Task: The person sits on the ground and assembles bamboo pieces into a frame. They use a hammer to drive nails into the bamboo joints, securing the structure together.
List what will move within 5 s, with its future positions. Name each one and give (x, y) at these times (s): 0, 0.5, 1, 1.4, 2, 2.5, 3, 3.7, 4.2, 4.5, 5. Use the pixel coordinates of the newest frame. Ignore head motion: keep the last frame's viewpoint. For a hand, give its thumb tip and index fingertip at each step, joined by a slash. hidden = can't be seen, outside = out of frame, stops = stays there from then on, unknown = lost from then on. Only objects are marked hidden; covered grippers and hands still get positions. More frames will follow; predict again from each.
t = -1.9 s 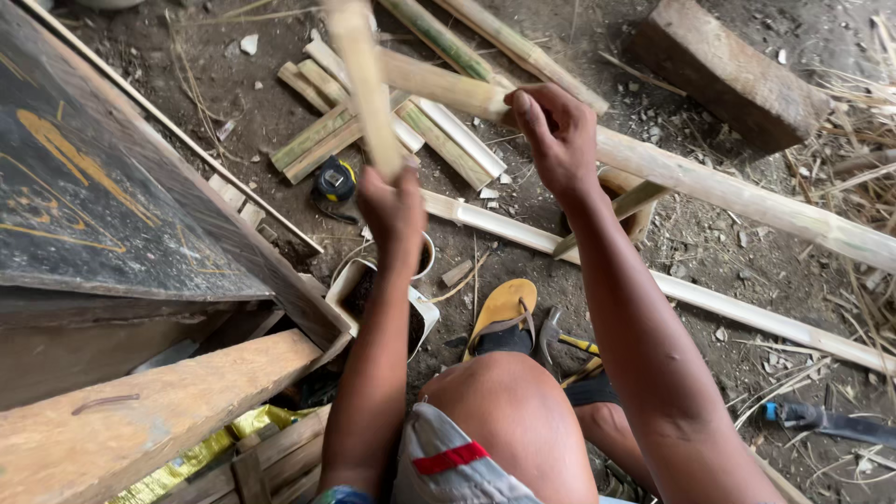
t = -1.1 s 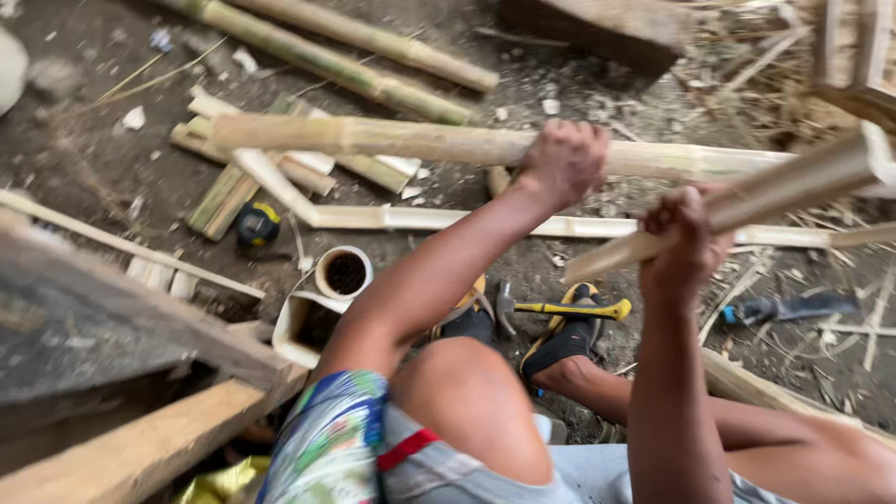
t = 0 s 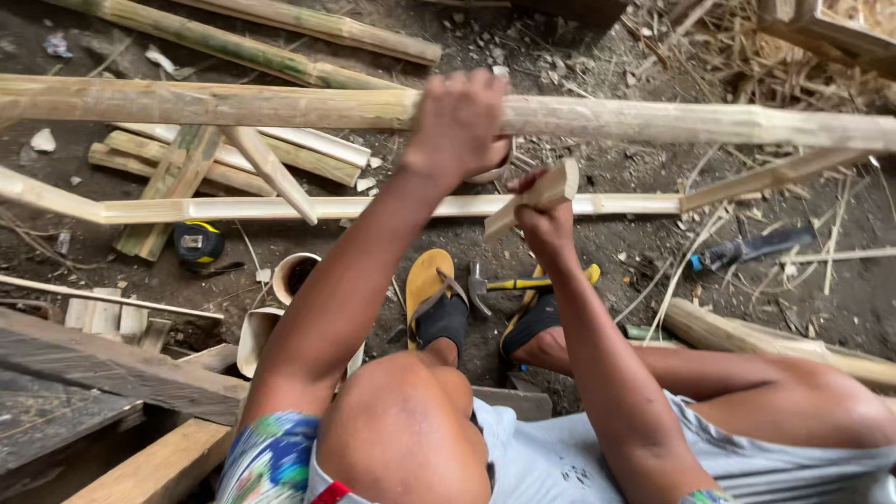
long bamboo frame: (392, 109) (427, 139) (388, 149) (412, 161) (414, 157) (415, 159) (417, 142) (413, 142) (405, 146) (407, 137) (409, 138)
short bamboo slat: (535, 199) (537, 192) (510, 204) (505, 218) (501, 220) (506, 214) stops
left hand: (497, 137)/(482, 96) (440, 120)/(447, 135) (453, 142)/(459, 153) (523, 197)/(534, 161) (543, 202)/(521, 173) (538, 201)/(530, 171) (541, 186)/(542, 145) (539, 186)/(535, 158) (538, 191)/(517, 172) (543, 179)/(534, 147) (540, 185)/(526, 161)
right hand: (521, 212)/(528, 184) (517, 199)/(524, 184) (508, 213)/(505, 203) (494, 194)/(493, 204) (504, 194)/(500, 203) (526, 195)/(518, 180) (473, 175)/(468, 164) (538, 218)/(529, 212) (475, 163)/(475, 146) (467, 163)/(467, 150) (555, 209)/(548, 213)

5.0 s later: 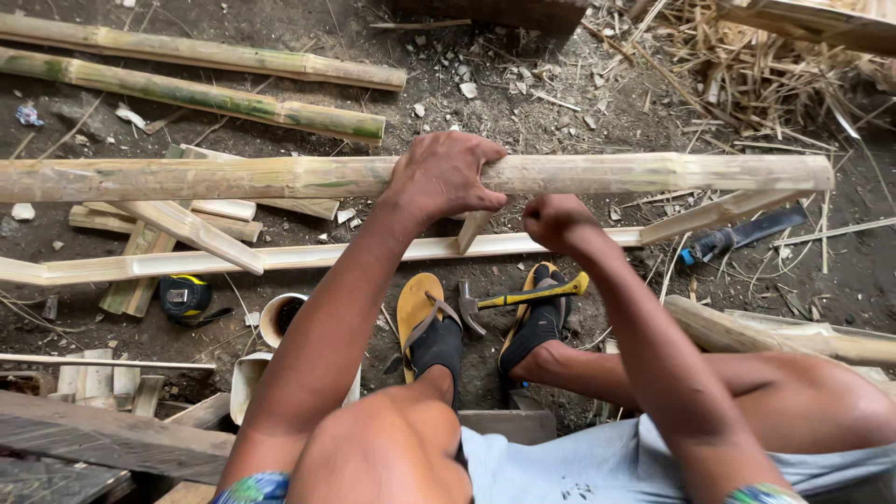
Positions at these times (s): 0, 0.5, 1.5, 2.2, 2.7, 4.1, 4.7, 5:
yellow and black claw hammer: (518, 297) (518, 297) (518, 297) (518, 297) (510, 306) (756, 179) (598, 212) (597, 225)
small metal nail: hidden hidden (515, 158) (516, 141) hidden (526, 173) (521, 172) (517, 173)
left hand: (505, 204)/(489, 182) (507, 218)/(505, 181) (510, 218)/(503, 189) (505, 136)/(506, 138) (511, 165)/(514, 158) (523, 184)/(530, 169) (517, 176)/(524, 165) (507, 212)/(489, 180)
right hand: (530, 221)/(525, 226) (533, 154)/(524, 152) (532, 161)/(522, 156) (540, 148)/(541, 134) (516, 318)/(514, 303) (726, 301)/(704, 305) (624, 281)/(642, 293) (618, 283)/(632, 295)

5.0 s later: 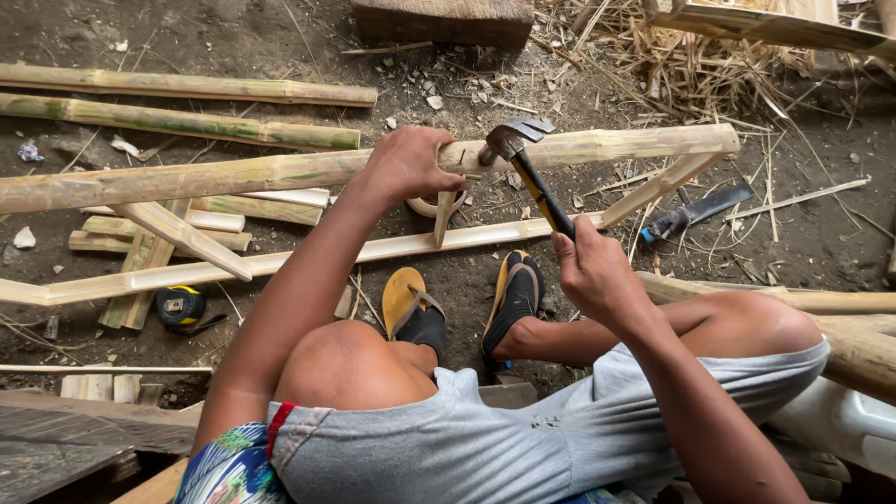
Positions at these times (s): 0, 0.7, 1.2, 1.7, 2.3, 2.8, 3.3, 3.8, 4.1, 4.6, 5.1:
long bamboo frame: (343, 167) (334, 170) (333, 170) (335, 170) (333, 161) (327, 168) (324, 176) (338, 163) stops
yellow and black claw hammer: (535, 186) (530, 166) (538, 164) (747, 107) (528, 157) (574, 123) (657, 101) (490, 153) (493, 159) stops
left hand: (462, 188)/(445, 164) (462, 193)/(450, 167) (463, 188)/(446, 163) (460, 189)/(450, 164) (457, 176)/(445, 147) (463, 188)/(439, 167) (464, 197)/(426, 178) (432, 172)/(414, 156) (428, 190)/(427, 191) (455, 171)/(455, 175) (448, 164)/(451, 169)
right hand: (557, 233)/(572, 244) (565, 222)/(579, 237) (574, 219)/(587, 235) (652, 219)/(643, 245) (561, 216)/(566, 224) (605, 203)/(600, 217) (626, 219)/(613, 229) (511, 198)/(523, 210) (512, 214)/(524, 224) stops

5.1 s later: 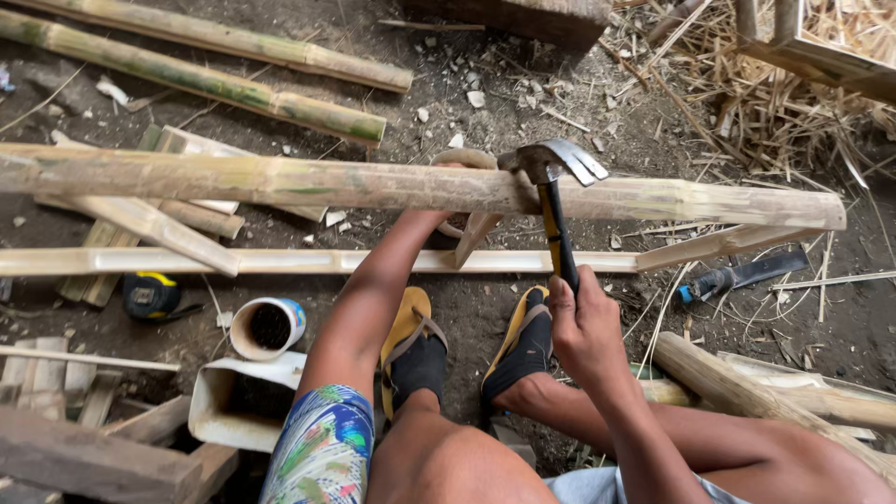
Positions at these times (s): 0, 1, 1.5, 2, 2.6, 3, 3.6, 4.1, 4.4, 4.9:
long bamboo frame: (357, 183) (357, 183) (348, 183) (346, 190) (345, 197) (350, 193) (326, 184) (325, 191) (327, 182) (306, 173)
yellow and black claw hammer: (553, 217) (545, 211) (584, 209) (621, 216) (722, 189) (823, 193) (606, 218) (735, 153) (586, 195) (592, 179)
small metal nail: hidden hidden (497, 180) (502, 188) (505, 197) (504, 194) (501, 188) (501, 188) (501, 188) hidden
left hand: (479, 172)/(480, 177) (432, 265)/(440, 263) (506, 185)/(506, 181) (516, 189)/(511, 183) (521, 203)/(512, 193) (511, 201)/(508, 198) (475, 236)/(425, 195) (485, 240)/(424, 201) (480, 228)/(425, 194) (492, 236)/(425, 200)
right hand: (556, 278)/(560, 289) (548, 284)/(552, 291) (598, 318)/(593, 335) (654, 369)/(642, 372) (718, 391)/(691, 383) (782, 408)/(736, 396) (654, 349)/(650, 364) (786, 338)/(744, 357) (618, 295)/(627, 305) (635, 288)/(637, 306)

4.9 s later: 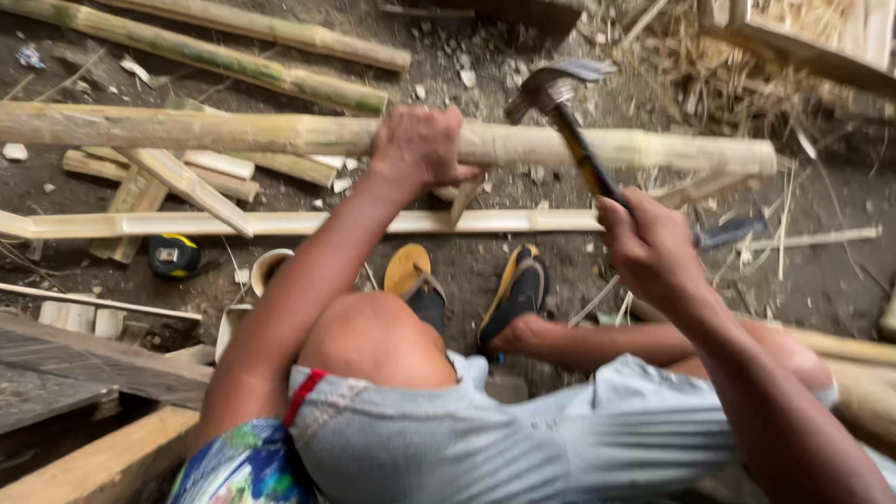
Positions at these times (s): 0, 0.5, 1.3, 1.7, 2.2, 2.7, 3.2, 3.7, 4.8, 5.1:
long bamboo frame: (350, 136) (361, 151) (372, 127) (350, 138) (348, 137) (397, 136) (401, 183) (392, 127) (408, 173) (389, 183)
short bamboo slat: (463, 199) (463, 199) (463, 199) (475, 186) (476, 136) (524, 134) (565, 166) (529, 204) (494, 212) hidden
yellow and black claw hammer: (580, 147) (635, 135) (492, 320) (503, 300) stops
left hand: (499, 188)/(445, 158) (490, 185)/(439, 155) (404, 111)/(415, 110) (248, 151)/(155, 142) (231, 130)/(217, 135) (290, 117)/(265, 103) (285, 171)/(291, 149) (206, 80)/(171, 82) (294, 197)/(263, 129) (515, 223)/(501, 173)
right hand: (610, 209)/(614, 229) (648, 212)/(638, 231) (497, 296)/(502, 274) (457, 249)/(464, 222) (469, 252)/(470, 232) (535, 251)/(554, 250) (583, 236)/(585, 219) (583, 193)/(595, 173) (496, 207)/(503, 155) (570, 263)/(552, 244)

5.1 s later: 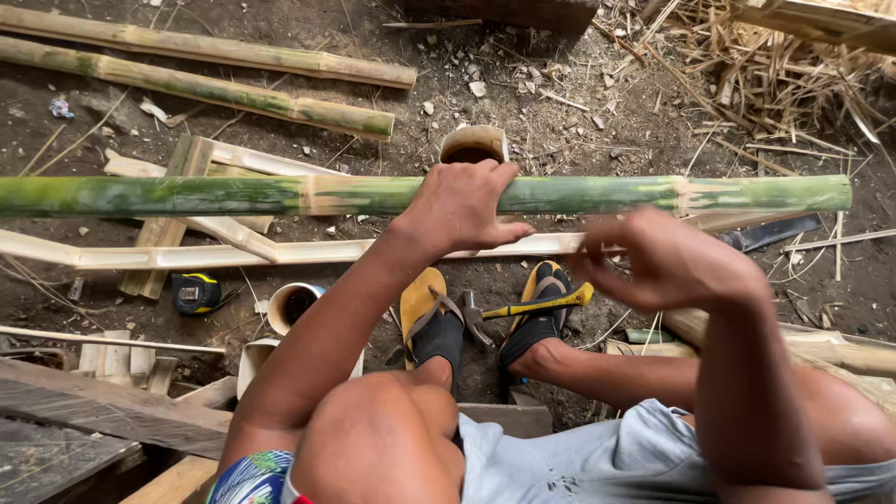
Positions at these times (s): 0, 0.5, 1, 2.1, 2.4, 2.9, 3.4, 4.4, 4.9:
long bamboo frame: (385, 196) (383, 184) (386, 189) (368, 179) (367, 177) (356, 172) (356, 171) (367, 177) (360, 172)
yellow and black claw hammer: (521, 308) (521, 308) (521, 308) (521, 308) (521, 308) (513, 303) (560, 265) (569, 186) (571, 185)
left hand: (525, 232)/(508, 177) (515, 209)/(505, 170) (513, 212)/(504, 168) (502, 201)/(492, 162) (510, 145)/(513, 132) (493, 142)/(497, 140) (502, 160)/(507, 146) (501, 162)/(503, 161) (497, 163)/(498, 158)
right hand: (586, 278)/(566, 256) (475, 181)/(475, 176) (463, 167)/(465, 157) (520, 148)/(518, 138) (502, 148)/(513, 137) (523, 318)/(530, 298) (606, 310)/(609, 296) (614, 241)/(617, 251) (608, 250)/(622, 260)

